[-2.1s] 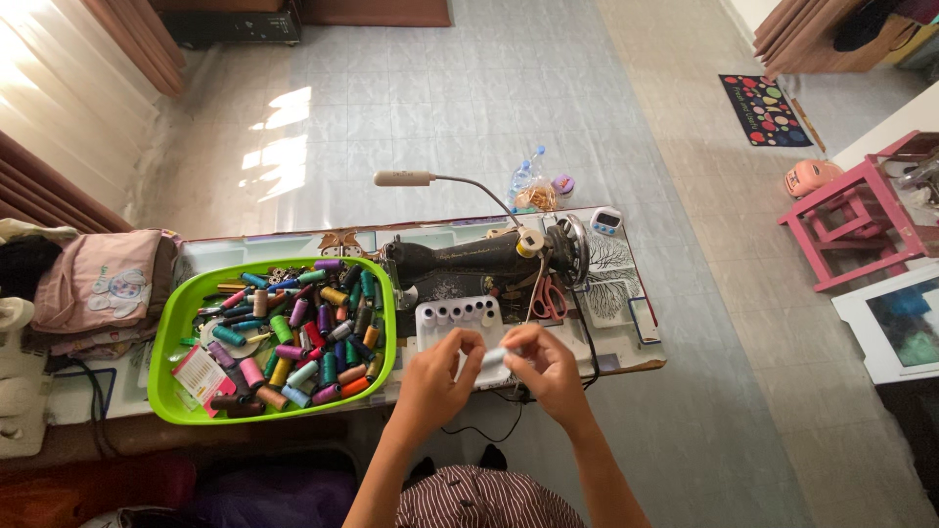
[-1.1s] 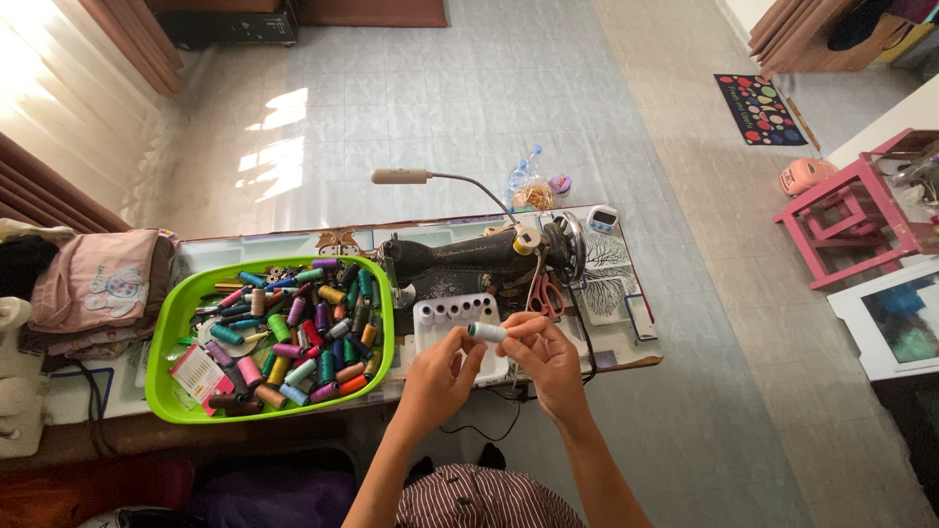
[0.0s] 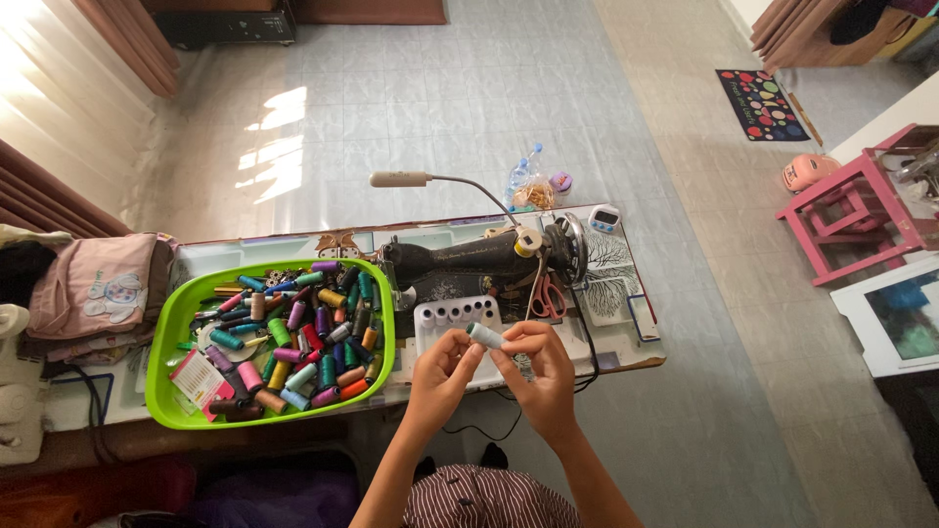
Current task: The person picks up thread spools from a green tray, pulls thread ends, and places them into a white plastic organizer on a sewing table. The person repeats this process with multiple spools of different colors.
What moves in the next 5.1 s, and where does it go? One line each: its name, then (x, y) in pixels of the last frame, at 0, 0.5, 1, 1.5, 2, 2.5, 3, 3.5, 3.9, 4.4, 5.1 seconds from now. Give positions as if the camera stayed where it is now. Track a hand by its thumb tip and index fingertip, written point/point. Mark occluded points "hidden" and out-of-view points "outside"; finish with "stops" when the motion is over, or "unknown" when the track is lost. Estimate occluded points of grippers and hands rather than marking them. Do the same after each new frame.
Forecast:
pale blue thread spool: (487, 336) (489, 365) (487, 331) (483, 361) (488, 338) (489, 356) (490, 355) (484, 329) (477, 321) (477, 318) (485, 316)
left hand: (478, 349)/(479, 350) (477, 348)/(479, 349) (478, 348)/(482, 354) (472, 345)/(476, 347) (481, 362)/(486, 352) (492, 362)/(488, 344) (495, 365)/(487, 349) (475, 351)/(469, 327) (453, 352)/(453, 337) (470, 339)/(471, 325) (474, 336)/(469, 322)
right hand: (496, 357)/(505, 350) (500, 363)/(498, 349) (495, 350)/(502, 343) (497, 361)/(496, 349) (510, 344)/(511, 336) (503, 359)/(504, 349) (501, 353)/(503, 337) (488, 338)/(493, 322) (471, 327)/(473, 317) (473, 317)/(471, 306) (481, 319)/(480, 303)

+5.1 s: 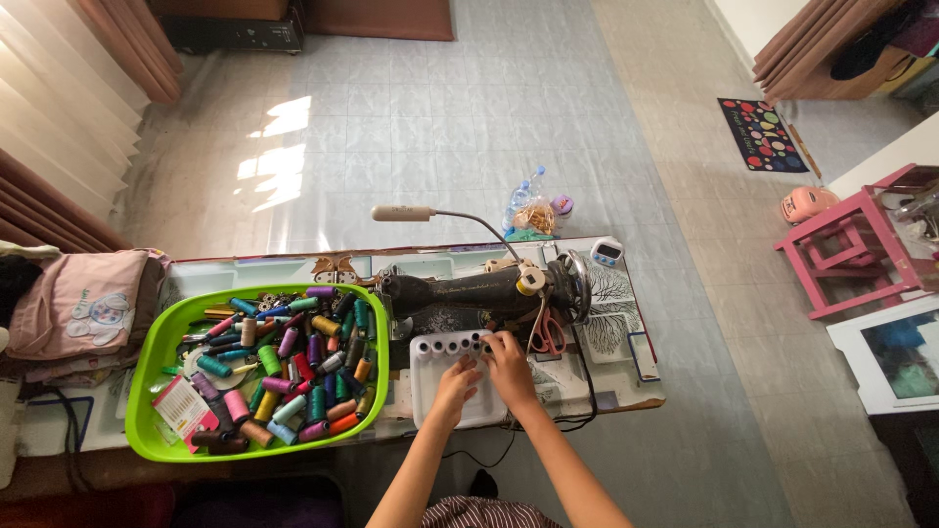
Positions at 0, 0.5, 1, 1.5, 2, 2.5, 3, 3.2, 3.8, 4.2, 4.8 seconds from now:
mint green thread spool: (289, 409) (289, 409) (289, 409) (289, 409) (289, 409) (289, 409) (223, 384) (225, 382) (212, 381) (228, 381) (231, 384)
left hand: (473, 368)/(468, 351) (475, 369)/(466, 349) (481, 373)/(467, 350) (475, 386)/(471, 357) (398, 410)/(386, 383) (305, 413)/(295, 394) (244, 383)/(225, 372) (247, 381)/(229, 373) (243, 382)/(225, 375) (255, 382)/(241, 373) (259, 385)/(248, 370)
right hand: (483, 354)/(481, 337) (482, 360)/(483, 337) (484, 357)/(481, 342) (480, 366)/(479, 336) (451, 385)/(440, 366) (354, 392)/(346, 368) (310, 401)/(299, 385) (315, 372)/(302, 365) (245, 368)/(237, 351) (303, 387)/(293, 354) (293, 406)/(274, 386)

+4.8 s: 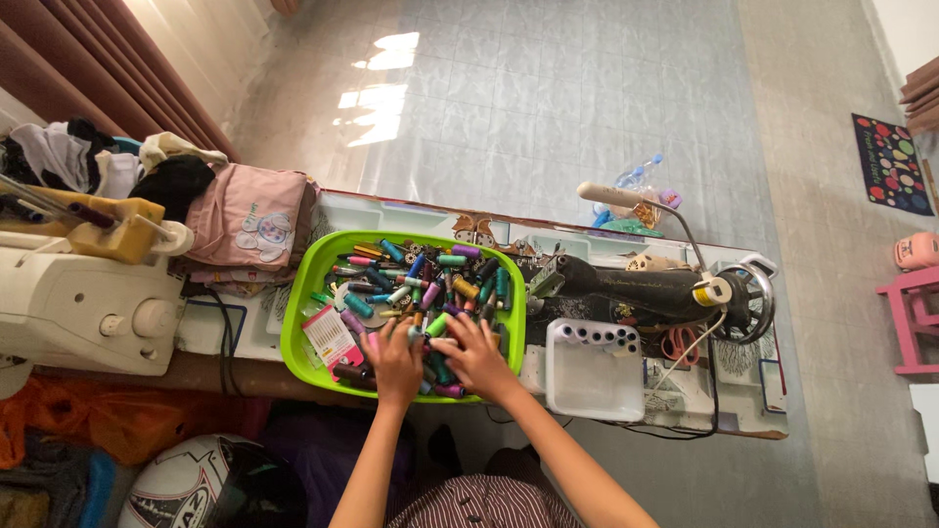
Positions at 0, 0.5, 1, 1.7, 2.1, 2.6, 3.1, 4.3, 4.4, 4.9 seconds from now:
mint green thread spool: (412, 334) (415, 339) (506, 353) (696, 403) (731, 412) (762, 409) (795, 392) (898, 403) (895, 408) (874, 429)
left hand: (420, 337)/(411, 321) (419, 342)/(408, 327) (501, 355)/(493, 336) (658, 404)/(658, 393) (677, 394)/(673, 385) (631, 386)/(630, 380) (521, 361)/(527, 357) (549, 355)/(537, 325) (598, 358)/(593, 325) (596, 353)/(608, 323)
right hand: (449, 364)/(436, 342) (468, 359)/(458, 333) (519, 361)/(515, 339) (665, 408)/(672, 389) (691, 416)/(704, 400) (732, 418)/(735, 404) (777, 400)/(784, 386) (890, 413)/(905, 398) (880, 415)/(900, 402) (849, 436)/(869, 425)

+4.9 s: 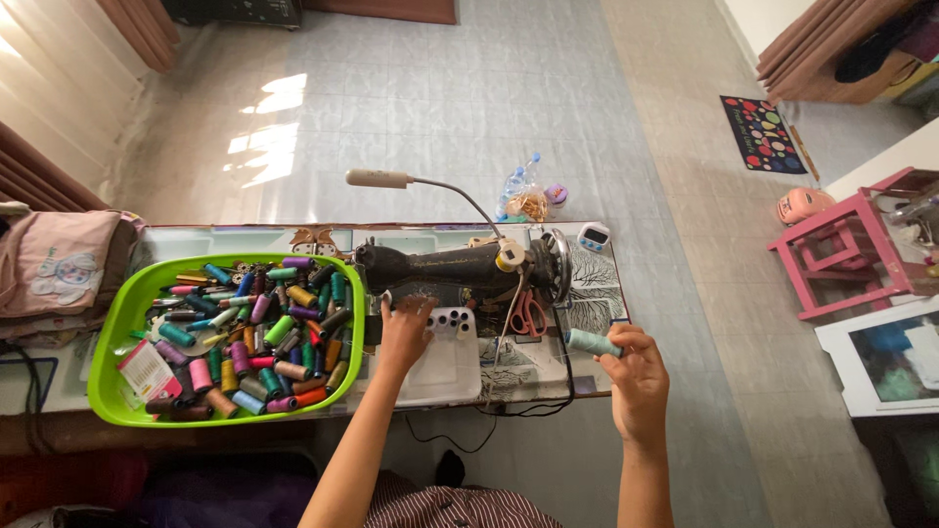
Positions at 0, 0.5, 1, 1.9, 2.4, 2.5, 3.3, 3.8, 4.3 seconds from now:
mint green thread spool: (593, 343) (592, 343) (583, 341) (492, 354) (472, 347) (471, 347) (484, 347) (514, 387) (515, 388)
left hand: (431, 334)/(433, 301) (427, 327)/(435, 306) (430, 333)/(436, 305) (486, 362)/(487, 340) (470, 361)/(466, 339) (468, 361)/(462, 339) (463, 366)/(467, 335) (467, 363)/(474, 380) (478, 374)/(484, 391)
right hand: (603, 360)/(613, 344) (599, 359)/(608, 342) (596, 358)/(603, 341) (502, 368)/(503, 345) (508, 366)/(493, 380) (510, 375)/(495, 391) (495, 365)/(496, 339) (526, 388)/(523, 375) (528, 384)/(523, 375)

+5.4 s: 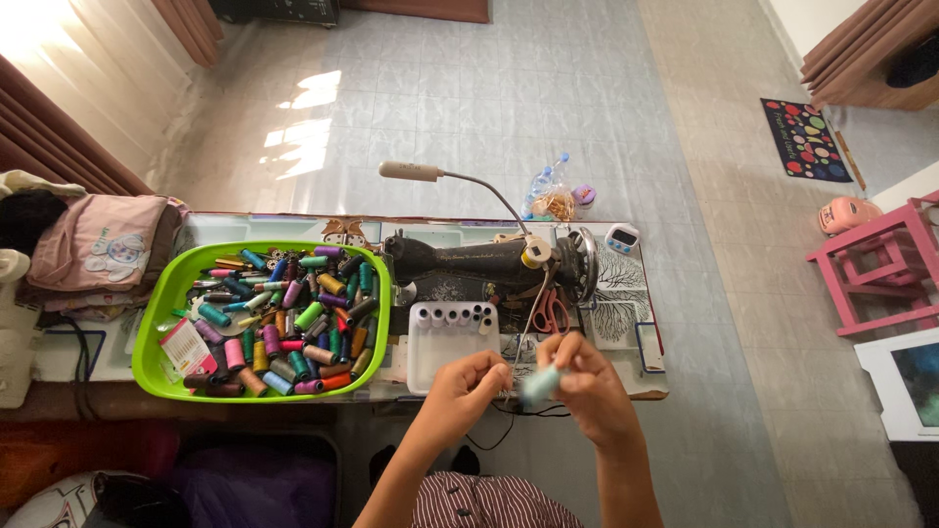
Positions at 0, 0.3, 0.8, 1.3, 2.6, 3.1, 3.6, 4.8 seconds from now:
mint green thread spool: (540, 383) (530, 354) (538, 394) (558, 423) (491, 345) (487, 371) (485, 345) (478, 354)
left hand: (505, 367)/(506, 387) (505, 374)/(506, 393) (502, 371)/(508, 389) (506, 378)/(509, 399) (471, 362)/(469, 381) (456, 353)/(456, 370) (446, 339)/(449, 320) (475, 367)/(477, 339)
right hand: (558, 378)/(561, 370) (544, 367)/(549, 355) (545, 387)/(538, 377) (560, 403)/(558, 397) (506, 368)/(517, 351) (497, 372)/(500, 359) (508, 357)/(517, 344) (495, 363)/(492, 351)

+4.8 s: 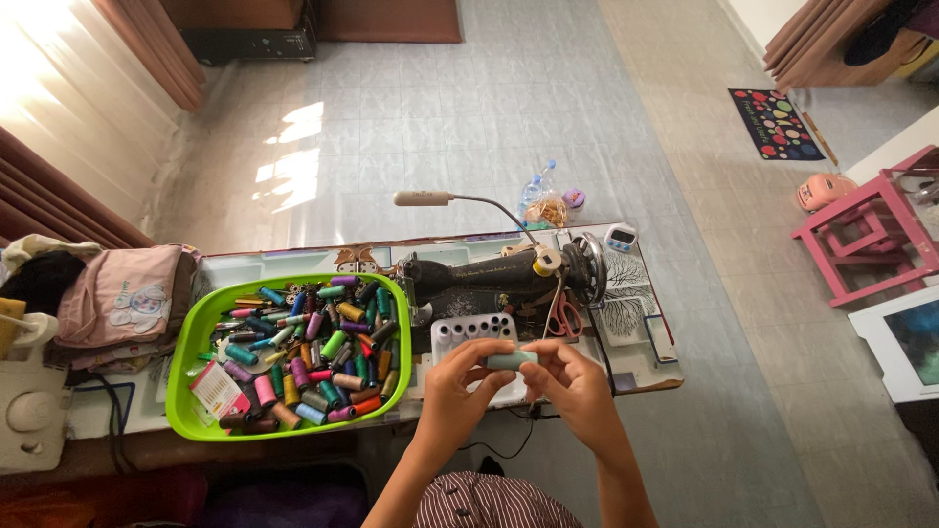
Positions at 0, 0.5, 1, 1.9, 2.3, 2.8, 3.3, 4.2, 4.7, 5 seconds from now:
mint green thread spool: (511, 361) (510, 362) (510, 360) (512, 355) (502, 347) (491, 342) (485, 336) stops
left hand: (511, 373)/(510, 346) (508, 376)/(508, 348) (512, 371)/(511, 346) (514, 365)/(515, 342) (510, 359)/(500, 319) (492, 350)/(487, 299) (473, 362)/(470, 342) (486, 353)/(477, 333) stops
right hand: (528, 367)/(522, 356) (525, 369)/(522, 357) (525, 360)/(521, 362) (533, 348)/(521, 370) (525, 339)/(508, 337) (491, 351)/(492, 332) (479, 342)/(483, 328) (489, 337)/(492, 321) (494, 335)/(495, 323) (487, 339)/(489, 322)

